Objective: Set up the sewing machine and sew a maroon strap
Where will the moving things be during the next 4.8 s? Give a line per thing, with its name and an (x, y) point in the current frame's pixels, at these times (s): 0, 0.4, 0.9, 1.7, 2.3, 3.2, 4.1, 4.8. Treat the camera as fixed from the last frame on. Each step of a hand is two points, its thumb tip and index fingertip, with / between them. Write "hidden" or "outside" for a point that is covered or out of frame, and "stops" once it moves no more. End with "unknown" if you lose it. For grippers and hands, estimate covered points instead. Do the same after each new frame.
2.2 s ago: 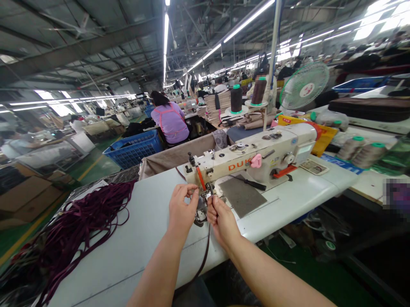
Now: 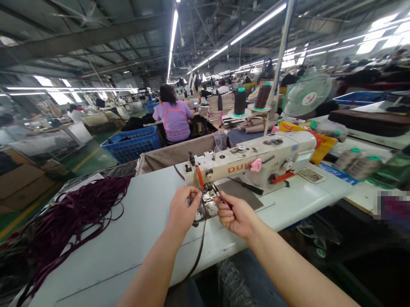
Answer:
pink thread snips: (222, 199) (221, 196) (219, 194) (230, 198) (237, 201) hidden hidden (238, 205)
left hand: (199, 193)/(199, 195) (199, 193)/(200, 195) (199, 197)/(198, 202) (193, 203)/(196, 204) (194, 196)/(198, 197) (186, 209)/(187, 203) (202, 232)/(201, 225) (231, 302)/(229, 298)
right hand: (219, 192)/(219, 199) (219, 191)/(219, 199) (217, 194)/(221, 202) (224, 198)/(228, 207) (239, 198)/(238, 198) (210, 197)/(216, 195) (209, 196)/(220, 202) (205, 224)/(200, 215)

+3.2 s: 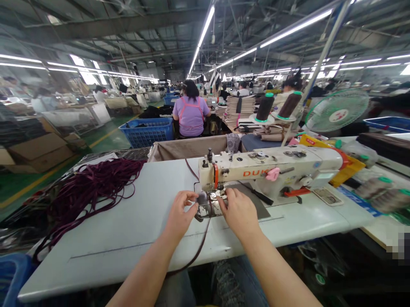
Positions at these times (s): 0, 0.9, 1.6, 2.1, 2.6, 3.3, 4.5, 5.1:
dark maroon strap: (209, 220) (209, 220) (214, 226) (216, 232) (216, 232) (213, 226) (206, 209) (210, 207)
left hand: (195, 203)/(197, 197) (205, 229)/(206, 222) (231, 301)/(229, 297) outside outside/(231, 305) (221, 281)/(225, 273) (194, 210)/(196, 211) (204, 181)/(198, 177)
right hand: (219, 196)/(225, 195) (219, 195)/(229, 204) (210, 221)/(206, 212) (211, 223)/(207, 214) (210, 224)/(207, 211) (210, 224)/(207, 214) (212, 228)/(206, 219) (212, 227)/(206, 218)

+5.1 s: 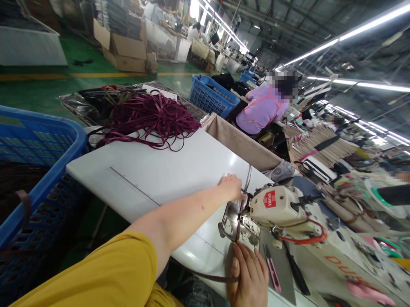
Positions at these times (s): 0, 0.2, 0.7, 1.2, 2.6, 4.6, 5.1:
dark maroon strap: (238, 232) (238, 232) (238, 231) (238, 232) (239, 232) (250, 208) (251, 204)
left hand: (245, 196)/(239, 186) (248, 196)/(242, 183) (249, 190)/(243, 182) (245, 187)/(241, 182) (244, 189)/(246, 186) (242, 139)/(236, 138) (239, 135)/(234, 133)

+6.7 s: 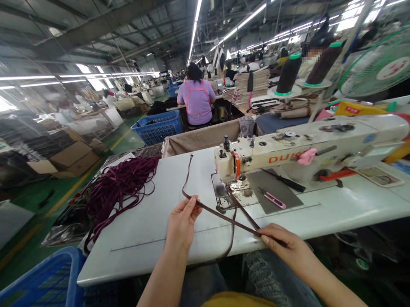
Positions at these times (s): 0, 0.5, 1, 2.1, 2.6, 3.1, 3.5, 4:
dark maroon strap: (238, 224) (235, 224) (232, 222) (227, 220) (227, 220) (224, 225) (218, 270) (206, 263)
left hand: (197, 199)/(196, 197) (192, 200)/(193, 198) (180, 199)/(182, 200) (172, 202)/(167, 207) (170, 204)/(166, 208) (169, 206)/(166, 207) (216, 239)/(218, 231) (205, 237)/(206, 238)
right hand: (260, 236)/(255, 236) (259, 233)/(256, 237) (259, 233)/(257, 227) (260, 222)/(260, 230) (260, 222)/(260, 231) (260, 228)/(257, 231) (232, 244)/(226, 249) (245, 248)/(232, 239)

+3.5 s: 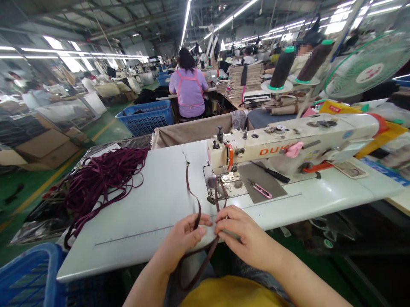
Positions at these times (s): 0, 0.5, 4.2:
dark maroon strap: (208, 256) (197, 250) (224, 216)
left hand: (207, 228)/(209, 220) (196, 227)/(197, 227) (277, 291)/(274, 289)
right hand: (223, 231)/(217, 236) (234, 234)/(222, 227) (227, 207)/(221, 200)

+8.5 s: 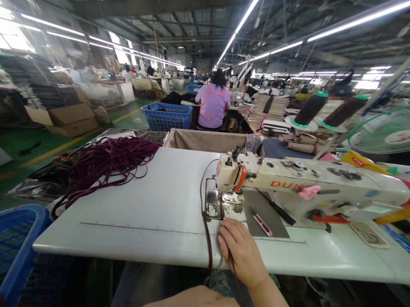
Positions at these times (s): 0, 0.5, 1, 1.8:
right hand: (222, 237)/(218, 229) (221, 237)/(218, 228) (225, 238)/(218, 225) (241, 272)/(234, 260)

